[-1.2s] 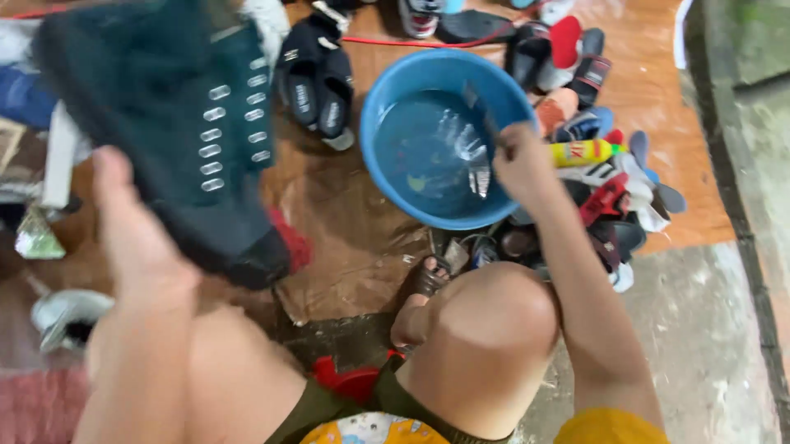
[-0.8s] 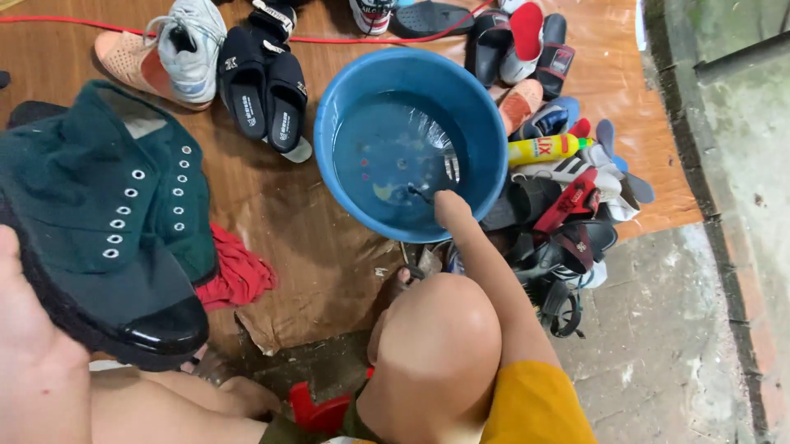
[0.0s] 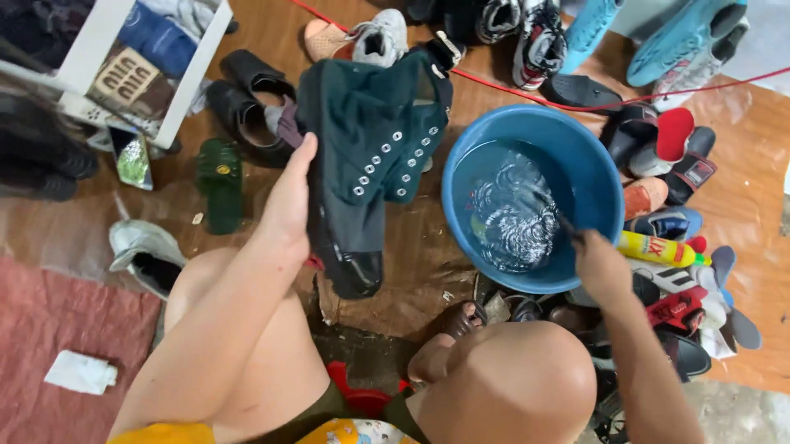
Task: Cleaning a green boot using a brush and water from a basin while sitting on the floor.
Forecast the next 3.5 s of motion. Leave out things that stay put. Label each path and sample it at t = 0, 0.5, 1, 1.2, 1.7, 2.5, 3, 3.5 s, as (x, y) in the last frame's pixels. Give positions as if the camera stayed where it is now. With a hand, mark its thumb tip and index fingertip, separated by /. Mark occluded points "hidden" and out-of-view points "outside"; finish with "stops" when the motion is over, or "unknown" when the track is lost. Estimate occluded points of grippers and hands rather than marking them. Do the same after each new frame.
dark green canvas boot: (364, 154) (408, 150) (417, 161) (414, 157) (404, 162) (377, 173) (325, 202) (333, 198)
small dark cleaning brush: (555, 215) (473, 207) (491, 204) (519, 185) (534, 179) (550, 167) (521, 250) (517, 248)
left hand: (312, 127)/(343, 146) (327, 155)/(372, 155) (334, 161)/(382, 164) (345, 159)/(380, 159) (361, 177)/(364, 148) (338, 186)/(345, 176) (271, 186)/(303, 183) (279, 186)/(309, 183)
right hand: (575, 245)/(580, 247) (491, 216)/(507, 220) (496, 218)/(520, 231) (511, 208)/(537, 219) (540, 197)/(552, 196) (559, 201)/(568, 218) (537, 269)/(540, 274) (534, 270)/(535, 279)

